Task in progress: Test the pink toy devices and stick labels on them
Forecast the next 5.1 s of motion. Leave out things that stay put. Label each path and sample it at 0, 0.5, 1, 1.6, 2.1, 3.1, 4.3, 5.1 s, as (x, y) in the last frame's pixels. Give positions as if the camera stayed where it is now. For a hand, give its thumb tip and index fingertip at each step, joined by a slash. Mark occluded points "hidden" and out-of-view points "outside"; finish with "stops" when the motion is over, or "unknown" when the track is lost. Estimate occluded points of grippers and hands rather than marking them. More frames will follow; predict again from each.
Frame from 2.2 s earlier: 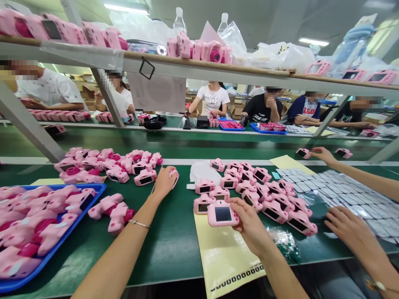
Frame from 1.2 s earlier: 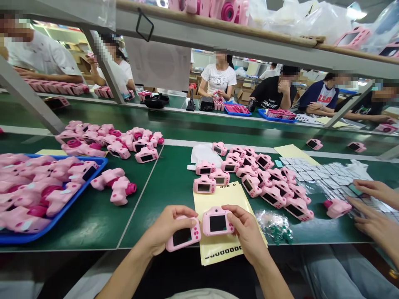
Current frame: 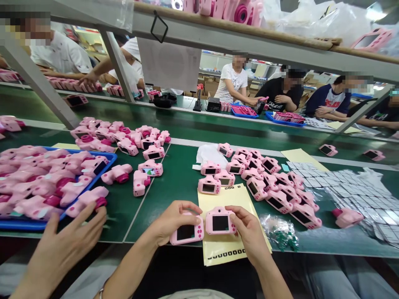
pink toy camera: (221, 223) (221, 222) (221, 220) (220, 222) (220, 222) (221, 217) (221, 203) (221, 203)
pink toy camera: (187, 231) (188, 229) (187, 228) (187, 229) (189, 230) (189, 224) (209, 227) (209, 234)
left hand: (202, 221)/(201, 215) (203, 221)/(200, 213) (202, 215)/(199, 211) (203, 221)/(199, 212) (205, 224)/(200, 212) (203, 213)/(198, 205) (215, 249)/(212, 221) (220, 249)/(222, 222)
right hand: (230, 212)/(225, 210) (229, 212)/(224, 209) (230, 212)/(225, 208) (230, 213)/(225, 209) (229, 213)/(224, 209) (231, 210)/(227, 205) (243, 187)/(239, 187) (215, 224)/(213, 227)

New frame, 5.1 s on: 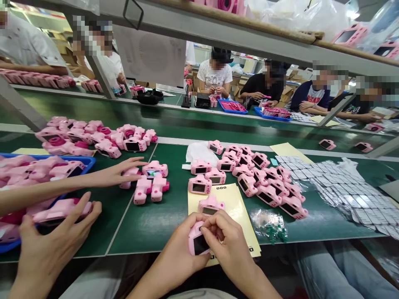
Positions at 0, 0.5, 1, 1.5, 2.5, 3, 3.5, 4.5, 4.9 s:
pink toy camera: (211, 206) (211, 206) (211, 206) (211, 206) (199, 217) (201, 217) (202, 216) (204, 218) (204, 219)
pink toy camera: (199, 241) (204, 243) (204, 246) (225, 218) (200, 190) stops
left hand: (211, 254)/(213, 225) (208, 250)/(217, 229) (207, 225)/(210, 227) (204, 209)/(204, 201) (208, 223)/(205, 206) (213, 222)/(208, 204) (212, 225)/(209, 204) (212, 231)/(214, 205) (211, 232)/(214, 205)
right hand: (205, 228)/(203, 232) (204, 235)/(215, 231) (211, 234)/(211, 225) (237, 212)/(235, 205) (226, 187)/(225, 189) (228, 186)/(226, 188) (228, 185)/(227, 188) (211, 210)/(209, 212) (211, 211)/(209, 213)

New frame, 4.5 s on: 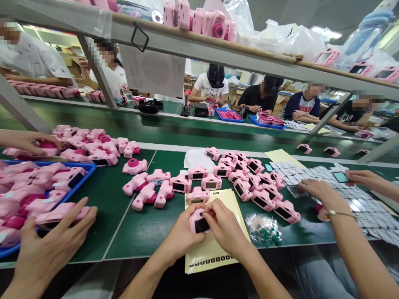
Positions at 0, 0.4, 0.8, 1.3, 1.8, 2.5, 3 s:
pink toy camera: (200, 222) (200, 222) (199, 224) (200, 229) (207, 213) (199, 198) (189, 187)
pink toy camera: (198, 196) (198, 196) (198, 196) (198, 196) (198, 196) (194, 185) (189, 175)
pink toy camera: (180, 184) (180, 184) (180, 184) (180, 184) (180, 184) (180, 184) (175, 174)
left hand: (208, 234)/(210, 209) (207, 235)/(210, 209) (208, 235)/(209, 209) (204, 215)/(208, 216) (194, 207)/(194, 194) (178, 198)/(187, 173) (176, 172)/(187, 163)
right hand: (207, 214)/(205, 216) (207, 215)/(205, 217) (209, 224)/(199, 218) (210, 223)/(206, 215) (217, 214)/(214, 207) (199, 208)/(198, 176) (189, 195)/(193, 167)

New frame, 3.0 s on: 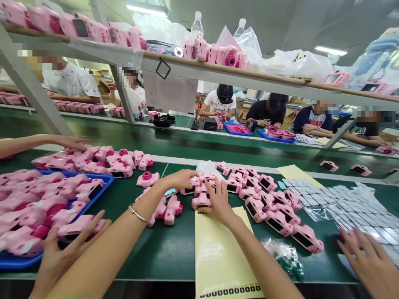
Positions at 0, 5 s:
right hand: (201, 210)/(205, 181) (222, 229)/(220, 223)

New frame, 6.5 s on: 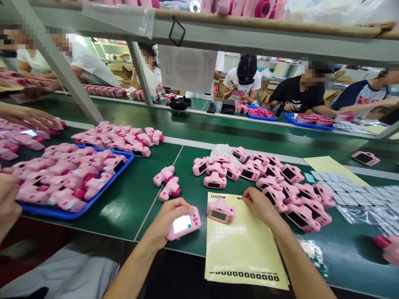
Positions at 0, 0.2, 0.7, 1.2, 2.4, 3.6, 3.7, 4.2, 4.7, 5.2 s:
pink toy camera: (185, 223) (183, 225) (182, 231) (193, 251) (203, 261) (191, 224) (191, 213) (198, 200) stops
pink toy camera: (221, 212) (221, 212) (221, 212) (221, 212) (221, 212) (221, 212) (222, 211) (227, 215) (221, 236) (221, 232)
left hand: (197, 209)/(189, 212) (196, 211)/(189, 213) (195, 214)/(188, 217) (186, 207)/(202, 235) (202, 213)/(208, 246) (187, 210)/(195, 210) (189, 203)/(193, 200) (202, 209)/(206, 190) (228, 249)/(224, 219) (228, 246)/(224, 216)
right hand: (246, 198)/(245, 200) (246, 198)/(244, 200) (245, 198)/(247, 203) (230, 227)/(232, 236) (210, 240)/(211, 250) (232, 212)/(231, 201) (229, 216)/(229, 198) (235, 221)/(231, 212) (244, 197)/(242, 199) (243, 195)/(242, 197)

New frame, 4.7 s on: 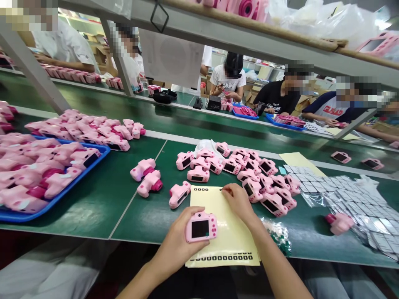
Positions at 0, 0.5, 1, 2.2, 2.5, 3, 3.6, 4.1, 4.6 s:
pink toy camera: (180, 194) (180, 194) (180, 194) (180, 194) (180, 194) (180, 194) (177, 177) (171, 171) (171, 171)
pink toy camera: (201, 228) (202, 225) (200, 226) (198, 224) (201, 233) (197, 233) (179, 189) (178, 180) (178, 183)
left hand: (207, 239)/(205, 212) (208, 237)/(205, 209) (208, 237)/(207, 210) (205, 229)/(204, 212) (200, 220)/(208, 214) (196, 221)/(203, 212) (165, 186)/(173, 173) (152, 180)/(148, 163) unknown
right hand: (225, 190)/(223, 192) (224, 189)/(224, 191) (207, 214)/(206, 217) (209, 235)/(195, 218) (212, 219)/(205, 217) (205, 228)/(202, 222) (185, 194)/(185, 188) (184, 184)/(185, 178) (139, 209)/(139, 190)

